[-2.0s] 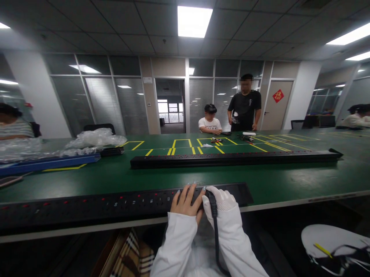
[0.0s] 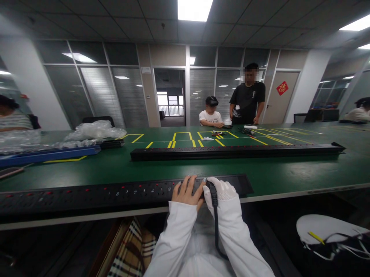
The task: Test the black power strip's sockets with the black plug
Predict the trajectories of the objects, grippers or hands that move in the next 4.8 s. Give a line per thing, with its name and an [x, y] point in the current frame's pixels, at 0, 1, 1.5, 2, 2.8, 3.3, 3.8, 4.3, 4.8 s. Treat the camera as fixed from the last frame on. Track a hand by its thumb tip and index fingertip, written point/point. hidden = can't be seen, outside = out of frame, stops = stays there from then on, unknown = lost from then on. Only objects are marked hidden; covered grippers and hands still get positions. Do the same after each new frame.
long black power strip: [120, 195] [121, 195] [121, 191] [127, 188] [154, 175] [219, 164] [228, 160] [223, 158] [232, 152]
black plug with cable: [212, 188] [209, 185] [213, 191] [221, 190] [215, 195] [253, 171] [249, 165] [226, 170] [220, 170]
left hand: [203, 195]/[205, 181] [203, 197]/[204, 182] [202, 195]/[204, 179] [197, 193]/[199, 169] [160, 184]/[154, 173] [235, 167]/[219, 157] [228, 153]/[225, 149] [174, 151]/[172, 148] [179, 151]/[173, 144]
right hand: [207, 186]/[209, 178] [209, 182]/[208, 177] [217, 187]/[213, 182] [224, 186]/[219, 185] [216, 191]/[213, 190] [256, 165]/[251, 167] [246, 161]/[244, 163] [226, 169]/[221, 168] [222, 172]/[216, 170]

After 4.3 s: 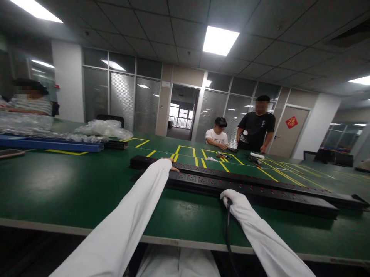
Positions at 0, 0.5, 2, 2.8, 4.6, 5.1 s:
long black power strip: [231, 192] [240, 181] stops
long black power strip: [238, 179] [239, 177] [240, 182] [240, 193] [251, 213] [285, 214]
black plug with cable: [228, 202] [222, 200] [222, 216] [245, 188] hidden hidden
left hand: [175, 165]/[173, 161] [180, 167]/[176, 157] [183, 175]/[172, 164] [172, 197]/[163, 180] [174, 207]/[163, 190] [215, 212]/[198, 193]
right hand: [229, 200]/[222, 197] [224, 202]/[216, 198] [220, 211]/[209, 206] [244, 184]/[241, 178] unknown

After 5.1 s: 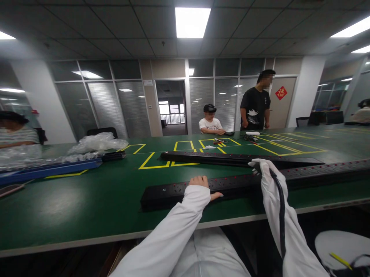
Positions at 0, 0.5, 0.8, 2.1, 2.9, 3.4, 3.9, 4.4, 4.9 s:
long black power strip: [277, 179] [280, 179] [278, 179] [283, 180] [284, 179] [284, 182] [295, 190] [296, 185] [285, 185]
black plug with cable: hidden [208, 173] [197, 185] [198, 189] [201, 190] stops
left hand: [219, 194]/[201, 182] [229, 209]/[227, 198] [180, 195]/[183, 187] [189, 184]/[189, 181] [190, 184]/[190, 181] [190, 185]/[190, 183] [195, 183]/[195, 184] [194, 187]/[195, 184] [193, 189]/[196, 185]

